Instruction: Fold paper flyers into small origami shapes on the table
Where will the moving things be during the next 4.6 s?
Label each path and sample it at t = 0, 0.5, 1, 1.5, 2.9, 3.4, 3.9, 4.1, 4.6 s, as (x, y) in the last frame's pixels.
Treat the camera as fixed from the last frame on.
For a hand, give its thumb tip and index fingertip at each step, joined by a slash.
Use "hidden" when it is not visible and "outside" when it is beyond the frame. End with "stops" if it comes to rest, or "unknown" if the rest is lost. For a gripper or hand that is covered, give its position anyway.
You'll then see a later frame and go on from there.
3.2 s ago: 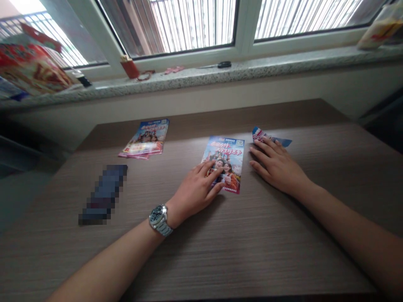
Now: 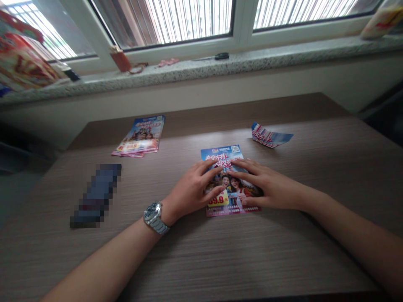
left hand: (222, 189)/(225, 169) (224, 206)/(226, 170) (224, 207)/(228, 173) unknown
right hand: (243, 202)/(230, 174) (245, 202)/(229, 174) (249, 208)/(231, 178) (248, 207)/(231, 177) (248, 197)/(233, 174) (252, 185)/(245, 177) (247, 175)/(244, 174) (245, 175)/(242, 173) (244, 175)/(241, 164)

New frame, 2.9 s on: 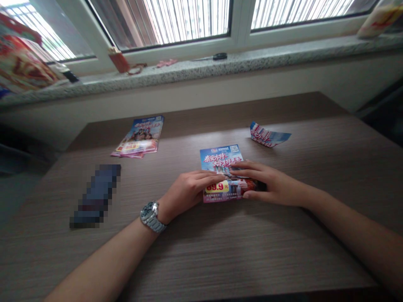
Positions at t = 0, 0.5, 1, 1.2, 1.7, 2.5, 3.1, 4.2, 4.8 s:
colorful paper flyer with white, red-bordered back: (225, 174) (225, 173) (229, 174) (228, 174) (228, 176) (231, 181) (230, 182) stops
left hand: (212, 188)/(226, 180) (210, 186)/(221, 179) (214, 180)/(215, 155) (215, 178)/(213, 149) (217, 183)/(219, 166) (218, 186)/(224, 171) (217, 179)/(218, 165) (215, 176)/(216, 164) (214, 176)/(216, 165)
right hand: (246, 196)/(231, 174) (250, 184)/(243, 176) (245, 174)/(242, 174) (243, 175)/(240, 173) (242, 174)/(239, 163) (243, 176)/(238, 164) (243, 177)/(236, 165) (241, 175)/(243, 167) (241, 175)/(244, 169)

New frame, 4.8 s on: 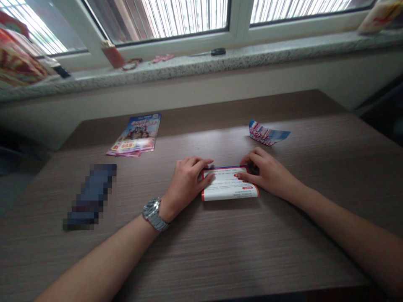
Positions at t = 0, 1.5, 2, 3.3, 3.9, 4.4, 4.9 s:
left hand: (212, 175)/(214, 164) (211, 174)/(213, 163) (211, 174)/(213, 163) (232, 211)/(237, 185) stops
right hand: (239, 173)/(242, 168) (239, 173)/(244, 169) (238, 174)/(230, 167) (239, 174)/(228, 170) (239, 173)/(240, 168) (239, 173)/(245, 169) (239, 173)/(245, 169)

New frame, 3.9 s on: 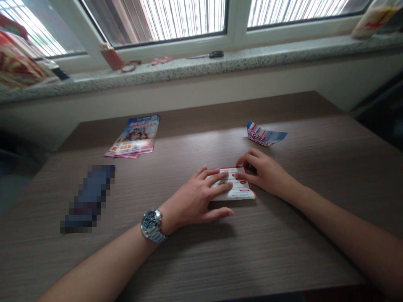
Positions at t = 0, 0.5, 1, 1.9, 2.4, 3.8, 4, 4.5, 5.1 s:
left hand: (232, 215)/(234, 187) (232, 214)/(233, 187) (232, 214)/(234, 187) (231, 213)/(234, 187) (230, 210)/(234, 187) (224, 199)/(233, 187) (224, 198)/(233, 187) (225, 197)/(233, 187) (219, 193)/(234, 184)
right hand: (237, 174)/(239, 169) (238, 174)/(243, 170) (238, 173)/(243, 170) (238, 172)/(243, 169) (238, 172)/(243, 169) (238, 174)/(242, 169) (238, 173)/(241, 169) (241, 176)/(239, 169) (245, 202)/(234, 195)

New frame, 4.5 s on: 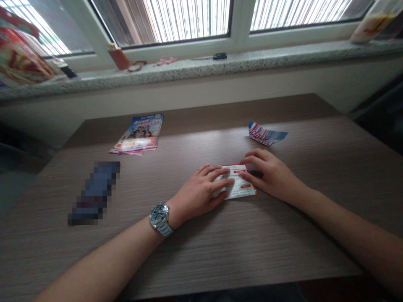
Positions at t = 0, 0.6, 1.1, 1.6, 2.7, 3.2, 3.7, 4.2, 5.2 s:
colorful paper flyer with white, red-bordered back: (229, 182) (228, 182) (227, 181) (227, 182) (228, 181) (228, 181) (227, 182) (220, 176) (220, 176)
left hand: (227, 193)/(235, 183) (222, 189)/(236, 180) (209, 172)/(209, 166) (210, 172)/(209, 168) (227, 208)/(237, 196) (214, 221)/(227, 201) (199, 215)/(212, 204) (218, 230)/(228, 209) (236, 230)/(242, 202)
right hand: (243, 173)/(241, 167) (246, 198)/(235, 192) (246, 198)/(235, 192) (248, 198)/(232, 192) (245, 209)/(234, 197) (245, 209)/(232, 193) (244, 210)/(233, 194) (242, 193)/(231, 179) (236, 167)/(235, 169)

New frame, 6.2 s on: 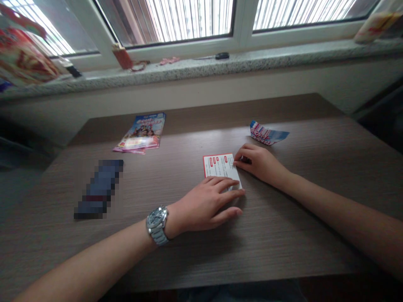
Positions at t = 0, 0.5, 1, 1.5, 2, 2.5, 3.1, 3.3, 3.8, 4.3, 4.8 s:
left hand: (241, 213)/(247, 195) (231, 185)/(232, 161) (231, 185)/(234, 161) (231, 185)/(234, 161) (231, 186)/(231, 166) (231, 187)/(229, 166) (232, 186)/(229, 166) (231, 186)/(229, 167) (230, 182)/(232, 166) (233, 196)/(236, 174) (229, 190)/(233, 169)
right hand: (235, 163)/(236, 163) (235, 162)/(236, 164) (240, 176)/(242, 177) (244, 194)/(247, 193) (237, 167)/(238, 168) (232, 152)/(234, 153) (235, 162)/(235, 162) (236, 170)/(235, 169) (237, 172)/(236, 170) (241, 168)/(241, 167) (246, 189)/(238, 176)

